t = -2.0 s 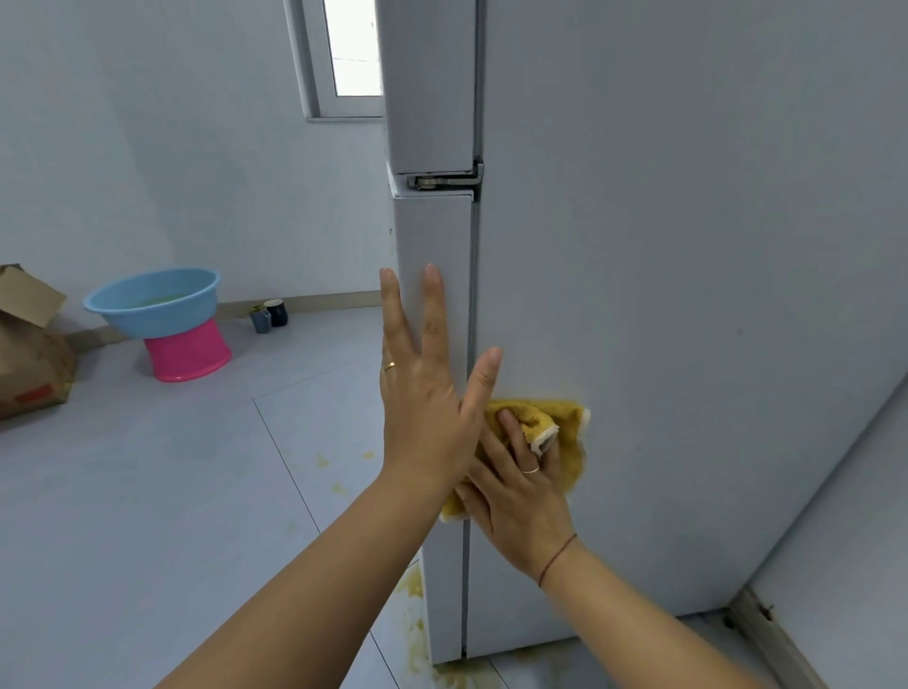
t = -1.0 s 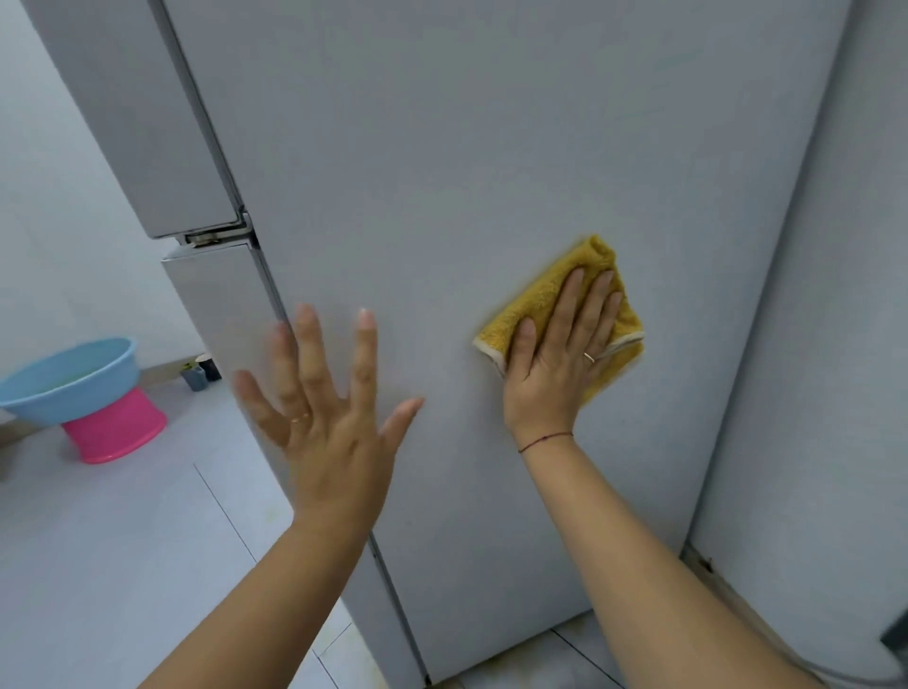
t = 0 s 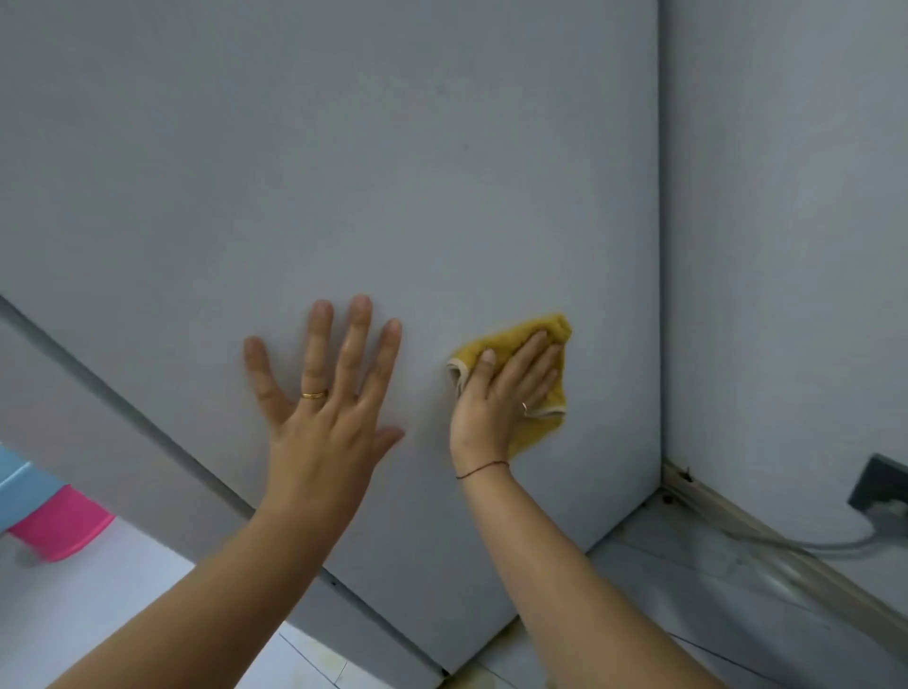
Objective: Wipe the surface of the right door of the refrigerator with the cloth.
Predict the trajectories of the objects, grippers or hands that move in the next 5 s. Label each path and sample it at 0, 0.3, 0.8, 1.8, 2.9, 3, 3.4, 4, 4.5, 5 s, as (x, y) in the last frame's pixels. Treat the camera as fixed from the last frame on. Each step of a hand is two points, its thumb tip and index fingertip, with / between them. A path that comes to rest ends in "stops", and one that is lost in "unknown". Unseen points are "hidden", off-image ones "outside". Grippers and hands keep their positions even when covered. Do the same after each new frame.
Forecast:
yellow cleaning cloth: (516, 378) (534, 291) (592, 386) (603, 384) (546, 527) (542, 537) (442, 558) (428, 604) (259, 419) (347, 575)
left hand: (386, 425)/(379, 319) (429, 411)/(428, 309) (469, 407)/(469, 322) (492, 449)/(506, 377) (455, 491)/(470, 426) (439, 502)/(451, 438) (359, 556)/(366, 506) (303, 640)/(307, 579) (272, 638)/(230, 585) outside/(251, 635)
right hand: (490, 349)/(542, 331) (495, 284)/(542, 243) (579, 374)/(613, 349) (589, 373)/(620, 345) unknown

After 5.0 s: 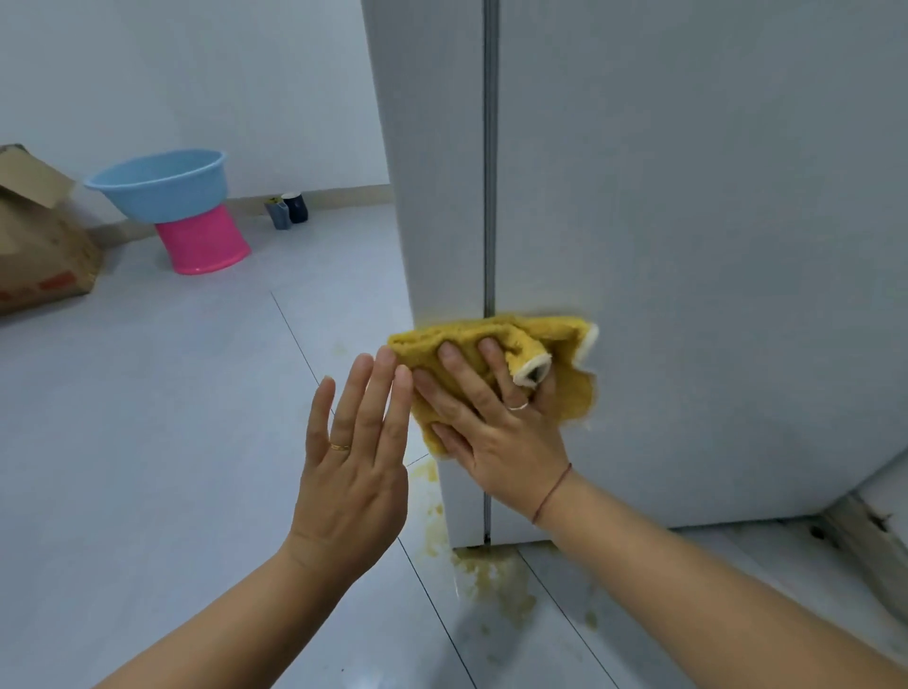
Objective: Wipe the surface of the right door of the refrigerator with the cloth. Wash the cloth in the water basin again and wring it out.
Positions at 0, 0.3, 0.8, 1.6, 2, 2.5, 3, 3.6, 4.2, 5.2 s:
yellow cleaning cloth: (494, 375) (502, 472) (538, 519) (756, 495) (801, 495) (561, 466) (522, 206) hidden hidden outside
left hand: (369, 443)/(394, 361) (380, 510)/(415, 431) (443, 545)/(499, 482) (504, 539)/(561, 483) (509, 538)/(563, 485) (457, 551)/(487, 483) (433, 458)/(441, 364) unknown
right hand: (432, 413)/(419, 363) (497, 498)/(445, 485) (537, 568)/(504, 537) (733, 512)/(720, 501) (794, 514)/(793, 497) (528, 472)/(525, 464) (486, 203)/(463, 192) unknown

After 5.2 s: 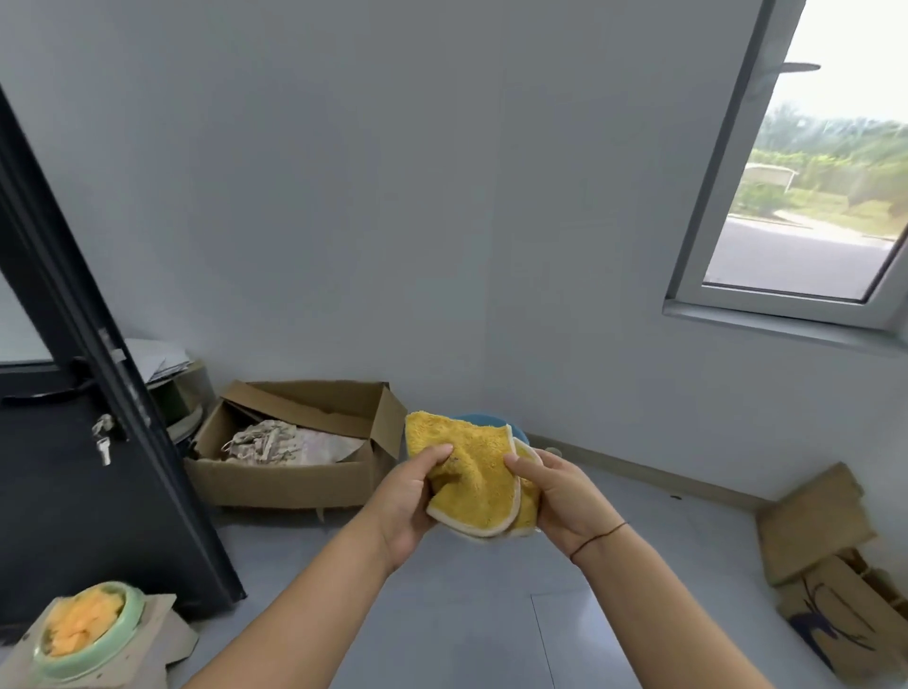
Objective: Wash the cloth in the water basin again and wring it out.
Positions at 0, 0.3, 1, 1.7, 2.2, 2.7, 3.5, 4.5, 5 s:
yellow cleaning cloth: (475, 476) (478, 377) (466, 318) (473, 371) (470, 431) (471, 449) (472, 452) (475, 458) (471, 429)
left hand: (452, 443)/(466, 442) (461, 366)/(464, 365) (455, 306)/(456, 307) (462, 361)/(462, 360) (467, 425)/(458, 422) (481, 453)/(471, 444) (453, 444)/(446, 446) (462, 447)/(457, 460) unknown
right hand: (502, 458)/(494, 451) (500, 352)/(492, 360) (477, 309)/(486, 305) (481, 369)/(479, 374) (479, 431)/(478, 429) (485, 452)/(483, 449) (482, 452)/(498, 449) (484, 451)/(493, 449) (464, 429)/(465, 432)

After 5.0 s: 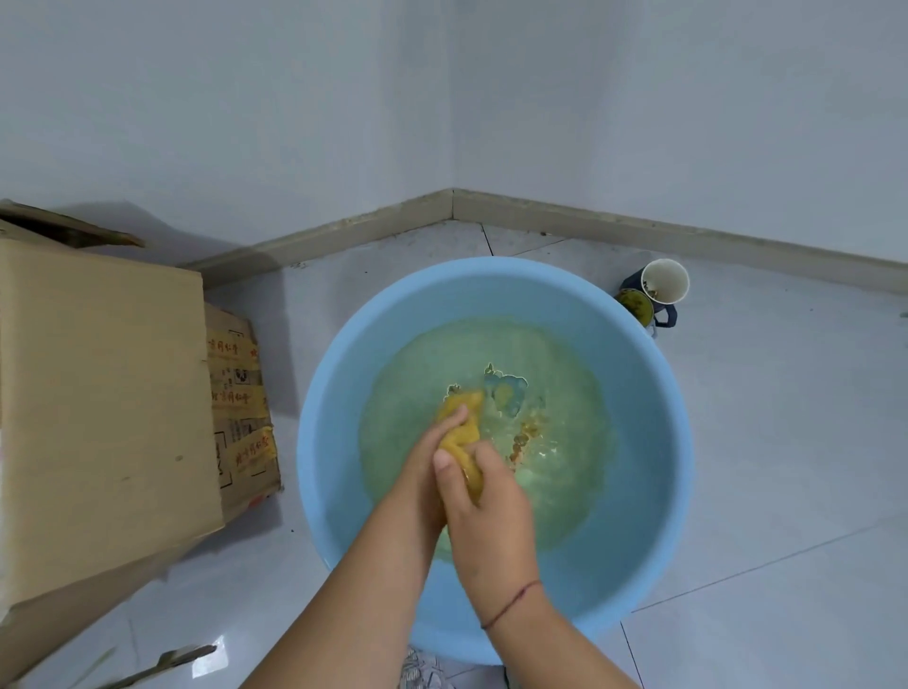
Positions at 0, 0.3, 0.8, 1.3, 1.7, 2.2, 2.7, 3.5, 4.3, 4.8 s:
yellow cleaning cloth: (463, 443) (456, 450) (465, 435) (441, 449) (465, 464) (459, 445) (468, 443) (489, 432) (486, 423) (497, 431)
right hand: (435, 452)/(441, 474) (473, 388)/(474, 420) (520, 416)/(534, 384) (405, 465)/(432, 484) (469, 390)/(482, 417) (515, 426)/(531, 413) (467, 400)/(494, 422) (441, 390)/(465, 382) (441, 369)/(478, 396) (479, 373)/(499, 382)

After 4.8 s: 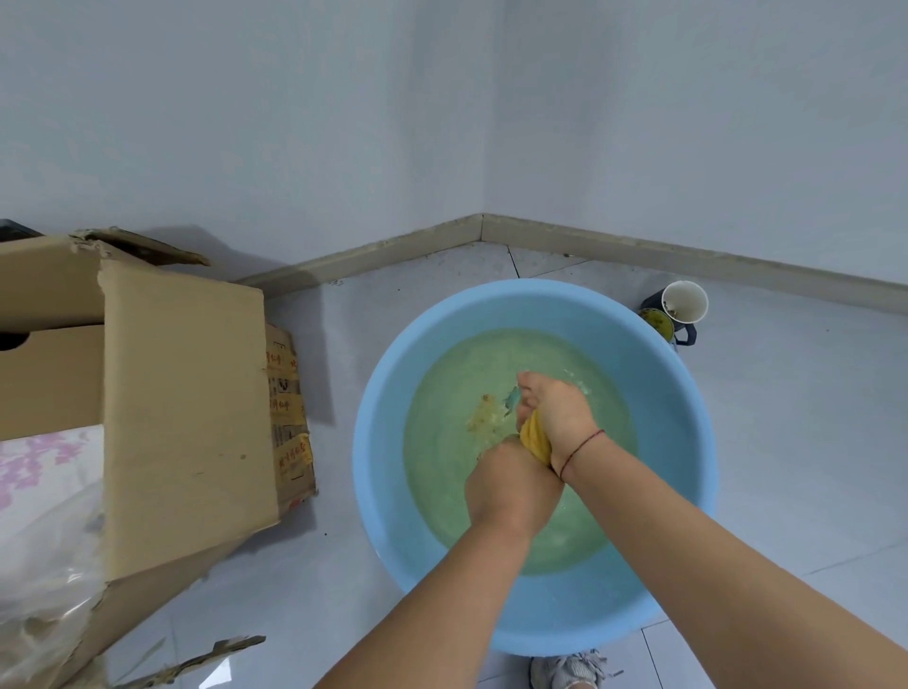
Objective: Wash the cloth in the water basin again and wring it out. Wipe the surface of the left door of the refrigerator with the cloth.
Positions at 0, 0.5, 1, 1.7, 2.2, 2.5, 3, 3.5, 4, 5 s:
yellow cleaning cloth: (535, 438) (505, 421) (527, 397) hidden hidden hidden hidden hidden hidden hidden
left hand: (537, 458)/(538, 467) (439, 371)/(462, 376) (470, 312)/(536, 353) unknown
right hand: (516, 384)/(537, 392) (549, 403)/(565, 398) (562, 452)/(538, 374) unknown

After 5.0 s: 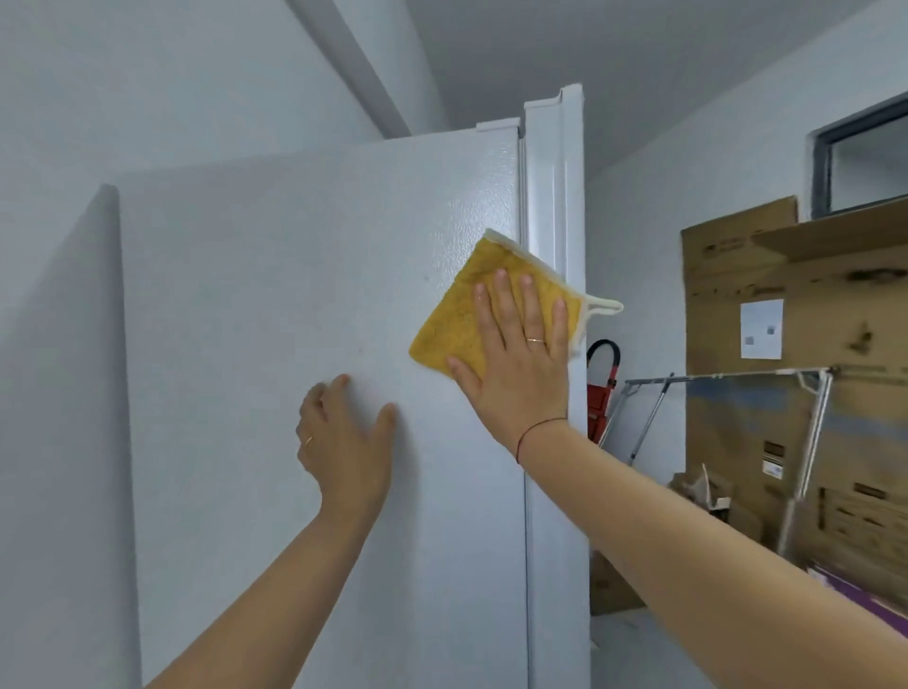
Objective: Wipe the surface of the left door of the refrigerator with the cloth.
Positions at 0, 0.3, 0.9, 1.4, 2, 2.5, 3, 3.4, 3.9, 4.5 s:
yellow cleaning cloth: (497, 307) (503, 227) (507, 311) (497, 453) (411, 190) (289, 197) (198, 210) (153, 238) (170, 382) (212, 507)
left hand: (387, 400)/(341, 375) (407, 399)/(361, 352) (401, 408)/(371, 368) (367, 424)/(345, 383) (310, 416)/(287, 381) (231, 437)/(203, 397) (212, 430)/(161, 393) (190, 447)/(138, 413) (198, 512)/(135, 487) (239, 579)/(169, 559)
right hand: (456, 352)/(490, 286) (462, 269)/(498, 203) (470, 349)/(502, 287) (460, 488)/(479, 423) (370, 232)/(398, 167) (255, 235)/(265, 164) (162, 245)/(166, 177) (120, 272)/(113, 211) (145, 424)/(141, 362) (207, 553)/(193, 490)

